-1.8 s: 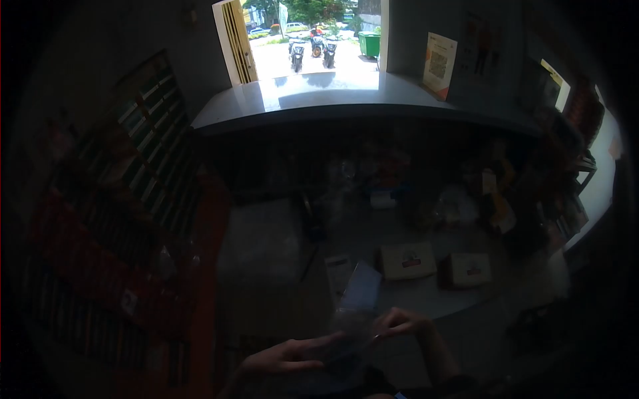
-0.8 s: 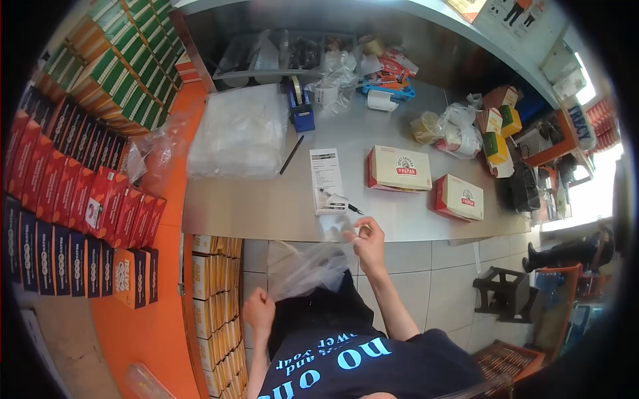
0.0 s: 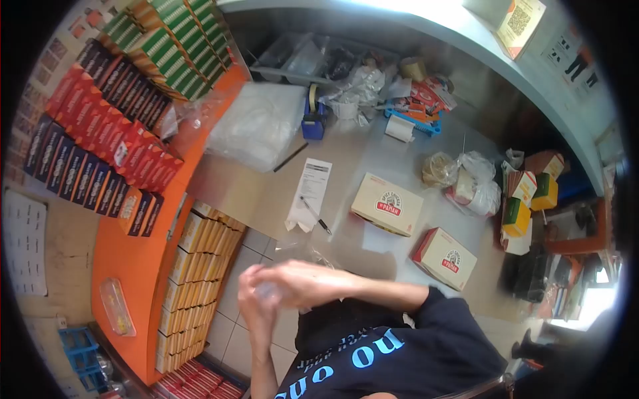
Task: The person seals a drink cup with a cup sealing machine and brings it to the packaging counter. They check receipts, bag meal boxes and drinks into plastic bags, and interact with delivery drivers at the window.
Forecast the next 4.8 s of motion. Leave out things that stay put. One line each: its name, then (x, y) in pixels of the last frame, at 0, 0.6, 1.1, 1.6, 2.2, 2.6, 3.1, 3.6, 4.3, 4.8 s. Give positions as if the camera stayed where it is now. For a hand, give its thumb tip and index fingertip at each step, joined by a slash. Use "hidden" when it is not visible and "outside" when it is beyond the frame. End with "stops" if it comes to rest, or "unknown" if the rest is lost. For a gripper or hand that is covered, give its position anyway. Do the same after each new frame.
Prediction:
clear plastic bag: (298, 269) (344, 293) (317, 273) (250, 248) (380, 213) (397, 246) (391, 191) (377, 178) (355, 160) (388, 180)
larger cream meal box: (386, 204) (386, 204) (388, 288) (289, 306) (354, 196) (372, 195) (389, 150) (393, 120) hidden hidden
smaller cream meal box: (444, 258) (444, 258) (444, 258) (444, 258) (444, 258) (444, 258) (444, 258) (440, 242) (341, 147) (366, 179)
left hand: (271, 288)/(258, 270) (357, 287)/(351, 284) (335, 272)/(333, 260) (267, 361)/(276, 348) (321, 189)/(319, 181) (361, 202)/(364, 202) (366, 135)/(366, 128) (360, 122)/(375, 97) (342, 161)/(362, 103) (347, 169)/(365, 158)
right hand: (280, 286)/(265, 278) (383, 209)/(393, 187) (386, 297)/(376, 276) (287, 312)/(286, 293) (368, 202)/(365, 199) (389, 199)/(379, 196) (436, 192)/(440, 187) (441, 262)/(454, 226) (389, 185)/(360, 140) (447, 201)/(441, 198)

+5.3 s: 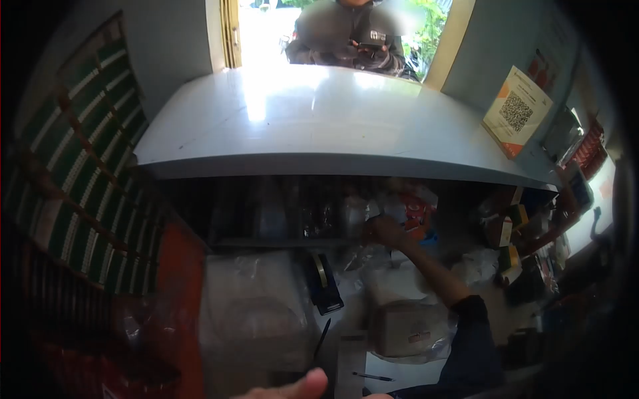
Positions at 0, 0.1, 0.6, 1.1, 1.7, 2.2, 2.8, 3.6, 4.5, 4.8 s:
clear plastic bag: (409, 324) (409, 324) (409, 324) (409, 324) (409, 324) (428, 329) (450, 333) (427, 322) (416, 328) (413, 330)
printed paper receipt: (351, 364) (351, 364) (351, 364) (351, 364) (351, 364) (351, 364) (338, 374) (420, 328) (413, 328) (411, 328)
crumpled clear plastic wrapping: (359, 249) (358, 249) hidden hidden (505, 288) hidden hidden hidden hidden hidden
left hand: outside (258, 343)/(269, 317) (357, 276)/(364, 262) (382, 213)/(374, 206) (493, 326)/(473, 249) (423, 346)/(440, 317) (434, 336)/(444, 321) (425, 343)/(426, 329) (426, 347)/(427, 314) (419, 333)/(412, 305)
right hand: (361, 247)/(358, 237) (364, 243)/(362, 233) (394, 205)/(391, 204) (392, 189)/(395, 187) (542, 266)/(532, 265) (386, 341)/(378, 331) (340, 348)/(344, 325) (424, 333)/(427, 322) (409, 319)/(414, 304) (453, 350)/(467, 332)

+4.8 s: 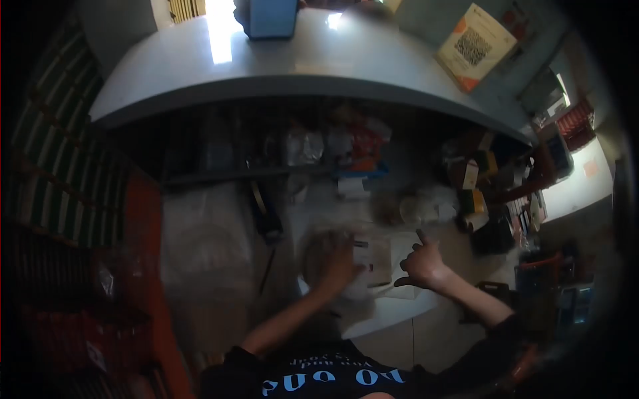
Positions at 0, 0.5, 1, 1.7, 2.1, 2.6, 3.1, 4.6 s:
clear plastic bag: (354, 261) (359, 268) (349, 270) (356, 270) (358, 277) (316, 248) (317, 245) (366, 263)
printed paper receipt: (357, 261) (360, 259) (345, 257) hidden hidden hidden hidden (381, 241)
left hand: (360, 266)/(351, 235) (387, 280)/(391, 266) (374, 283)/(389, 267) (383, 277)/(383, 253) (374, 279)/(371, 258) (333, 253)/(335, 244) (338, 244)/(341, 240) (364, 266)/(363, 264)
right hand: (397, 288)/(414, 270) (372, 300)/(395, 293) (382, 281)/(386, 282) (380, 271)/(385, 267) (370, 273)/(371, 268) (229, 164)/(226, 163) (231, 152)/(231, 153) (374, 266)/(371, 260)

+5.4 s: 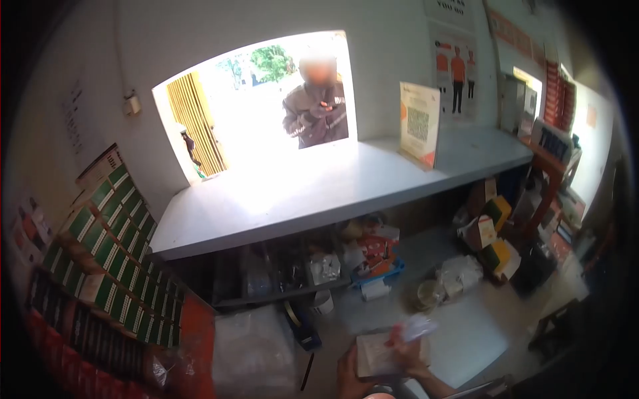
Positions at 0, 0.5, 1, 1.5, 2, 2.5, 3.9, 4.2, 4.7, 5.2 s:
clear plastic bag: (399, 347) (338, 143) hidden hidden hidden hidden hidden hidden hidden hidden
smaller cream meal box: (389, 354) (346, 143) hidden hidden hidden hidden hidden hidden hidden hidden
black and clear pen: (364, 398) (364, 398) (364, 398) (364, 398) (364, 398) (364, 398) (364, 398) (378, 383) (373, 381) (364, 388)
printed paper receipt: hidden hidden hidden hidden hidden hidden outside outside (354, 380) (357, 382)
left hand: (387, 373)/(358, 345) outside/(316, 396) outside unknown
right hand: (390, 332)/(389, 333) (316, 93)/(317, 90) outside unknown

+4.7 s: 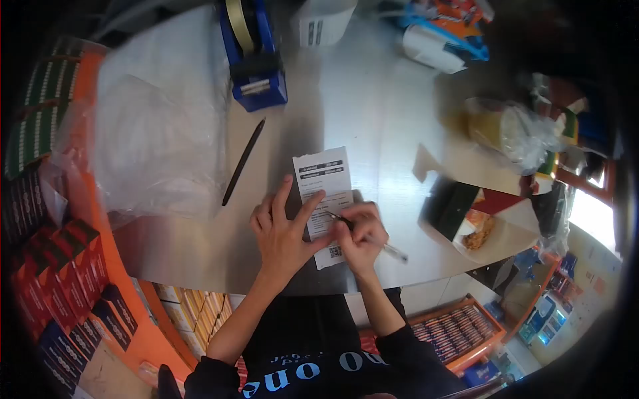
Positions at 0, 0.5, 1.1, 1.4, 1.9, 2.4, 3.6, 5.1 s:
black and clear pen: (365, 235) (352, 254) (372, 236) (352, 226) stops
red meal box with chicken and rice: (477, 221) (477, 221) (477, 221) (477, 221) (462, 219) (496, 218) (502, 220) (492, 216)
drink cup in clear bag: (494, 128) (494, 128) (494, 128) (494, 128) (494, 128) (494, 128) (494, 128) (485, 151)
meal box in tied plastic bag: (529, 138) (529, 138) (529, 138) (529, 138) (529, 138) (529, 138) (529, 138) (507, 148)
left hand: (330, 232)/(316, 189) (321, 241)/(307, 185) (321, 247)/(305, 191) (413, 277)/(443, 235) (486, 244)/(502, 219) (497, 241)/(514, 213) (457, 243)/(454, 208) (485, 162)/(491, 143)
right hand: (340, 221)/(356, 236) (328, 235)/(343, 252) (358, 244)/(371, 236) (490, 279)/(497, 267) (480, 224)/(473, 219) (513, 222)/(504, 211) (487, 250)/(489, 224) (524, 187)/(526, 183)

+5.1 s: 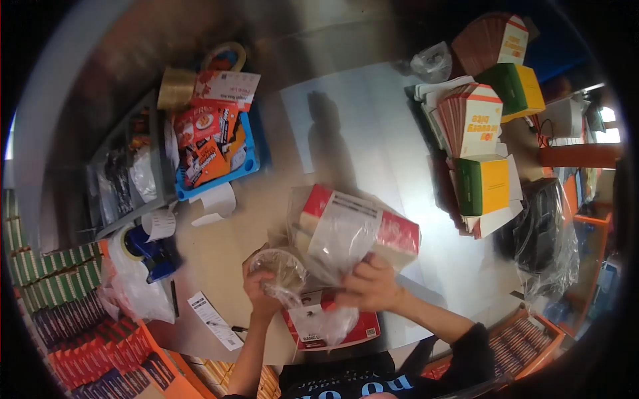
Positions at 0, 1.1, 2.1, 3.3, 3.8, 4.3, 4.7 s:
red meal box with chicken and rice: (332, 321) (332, 321) (332, 321) (317, 321) (258, 309) (251, 308) (251, 308)
drink cup in clear bag: (277, 274) (323, 229) stops
meal box in tied plastic bag: (351, 234) (365, 223) stops
left hand: (292, 278)/(266, 271) (240, 382)/(196, 332) (126, 298)/(120, 288) (140, 323)/(136, 319) (173, 341)/(169, 335) (127, 302)/(116, 290) (123, 300)/(108, 289)
right hand: (348, 295)/(346, 292) (423, 260)/(398, 227) (142, 283)/(137, 278) (303, 345)/(273, 313) (247, 335)/(215, 312) (143, 285)/(142, 282) (112, 291)/(115, 285)

